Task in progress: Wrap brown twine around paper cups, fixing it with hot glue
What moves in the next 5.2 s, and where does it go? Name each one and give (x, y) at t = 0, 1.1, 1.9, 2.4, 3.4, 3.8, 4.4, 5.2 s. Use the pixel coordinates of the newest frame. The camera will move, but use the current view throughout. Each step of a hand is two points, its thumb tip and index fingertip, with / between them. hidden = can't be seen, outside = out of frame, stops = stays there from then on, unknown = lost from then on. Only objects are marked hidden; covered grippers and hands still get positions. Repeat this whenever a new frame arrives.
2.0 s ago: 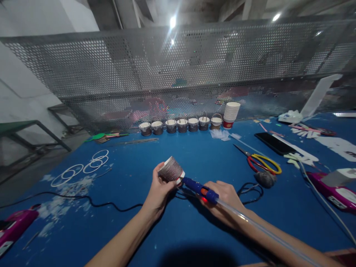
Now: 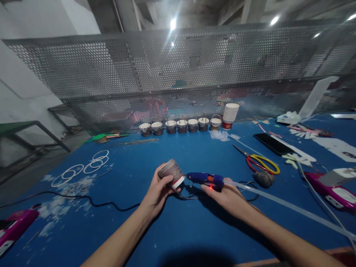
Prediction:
twine-wrapped paper cup: (172, 174) (169, 172) (174, 175) (175, 177) (176, 178) stops
blue hot glue gun: (207, 180) (201, 157) stops
left hand: (175, 176)/(168, 166) (174, 172)/(164, 166) (180, 176)/(169, 172) (181, 178)/(171, 173) (182, 178)/(175, 176) (183, 178)/(176, 176) (183, 178)/(176, 173) (183, 181)/(175, 170)
right hand: (203, 185)/(205, 192) (208, 171)/(210, 173) (185, 186)/(183, 192) (186, 184)/(186, 190) (188, 182)/(188, 188) stops

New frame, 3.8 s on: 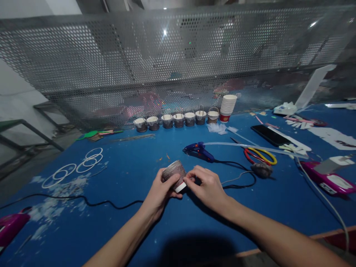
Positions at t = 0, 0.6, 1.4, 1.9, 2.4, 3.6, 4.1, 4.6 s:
twine-wrapped paper cup: (175, 175) (175, 174) (175, 175) (175, 174) (174, 174) (174, 171) (169, 166) (169, 166)
left hand: (181, 174)/(174, 171) (181, 173)/(174, 168) (182, 176)/(172, 166) (182, 176)/(171, 164) (180, 179)/(170, 165) (179, 179)/(167, 159) (175, 172)/(161, 156) (173, 170)/(161, 156)
right hand: (186, 177)/(187, 183) (189, 177)/(188, 181) (189, 178)/(188, 182) (190, 178)/(189, 183) (190, 178)/(189, 183) (188, 181)/(186, 186) (210, 167)/(214, 172) (197, 153)/(197, 159)

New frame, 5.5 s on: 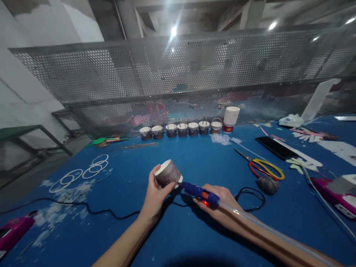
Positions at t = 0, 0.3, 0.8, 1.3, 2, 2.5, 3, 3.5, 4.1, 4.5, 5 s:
blue hot glue gun: (201, 194) (202, 195) (203, 196) (202, 200) (205, 194) (206, 192) (206, 194) (205, 198) (206, 194) (208, 191) (212, 177)
right hand: (197, 198)/(201, 203) (196, 199)/(199, 202) (197, 199)/(203, 202) (198, 204)/(203, 208) (200, 198)/(207, 206) (202, 196)/(211, 205) (201, 199)/(210, 207) (200, 202)/(208, 210) (200, 200)/(211, 209) (202, 196)/(213, 205) (205, 181)/(215, 194)

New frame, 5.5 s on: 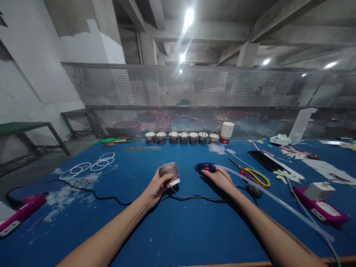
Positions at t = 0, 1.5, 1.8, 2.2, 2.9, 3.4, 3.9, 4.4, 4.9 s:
twine-wrapped paper cup: (170, 174) (169, 178) (171, 177) (174, 177) stops
left hand: (173, 174)/(169, 167) (176, 177)/(163, 166) (173, 177)/(167, 170) (179, 178)/(172, 172) (183, 180)/(177, 175) (182, 180)/(177, 176) (181, 180)/(176, 176) (181, 180)/(174, 173) (180, 182)/(173, 171)
right hand: (202, 170)/(204, 173) (174, 190)/(180, 187) (182, 187)/(181, 190) (184, 186)/(181, 189) (188, 185)/(187, 188) stops

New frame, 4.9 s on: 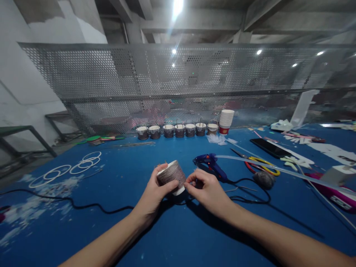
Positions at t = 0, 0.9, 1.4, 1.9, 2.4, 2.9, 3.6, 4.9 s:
twine-wrapped paper cup: (171, 177) (172, 178) (171, 177) (172, 178) (172, 177) (171, 177) (168, 176) (163, 172)
left hand: (177, 180)/(167, 167) (177, 181)/(167, 166) (176, 179)/(166, 166) (177, 180)/(167, 166) (177, 181)/(167, 165) (174, 181)/(166, 164) (172, 176)/(164, 163) (168, 171)/(164, 164)
right hand: (187, 184)/(187, 188) (188, 183)/(188, 188) (189, 185)/(187, 187) (189, 183)/(188, 188) (188, 184)/(188, 188) (188, 184)/(187, 189) (185, 188)/(184, 193) (206, 168)/(210, 174)

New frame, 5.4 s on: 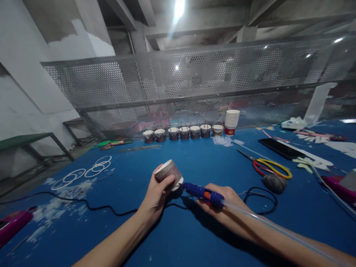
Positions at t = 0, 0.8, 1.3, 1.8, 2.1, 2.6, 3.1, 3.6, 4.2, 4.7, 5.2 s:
blue hot glue gun: (204, 194) (206, 192) (208, 191) (207, 195) (208, 193) (208, 192) (209, 191) (209, 192) (209, 193) (204, 201) (209, 193)
right hand: (199, 200)/(202, 204) (202, 197)/(208, 202) (203, 196)/(209, 201) (202, 202)/(207, 206) (203, 199)/(209, 205) (203, 199)/(211, 205) (204, 198)/(211, 204) (204, 198)/(211, 205) (204, 199)/(213, 207) (201, 208)/(206, 209) (204, 199)/(210, 205)

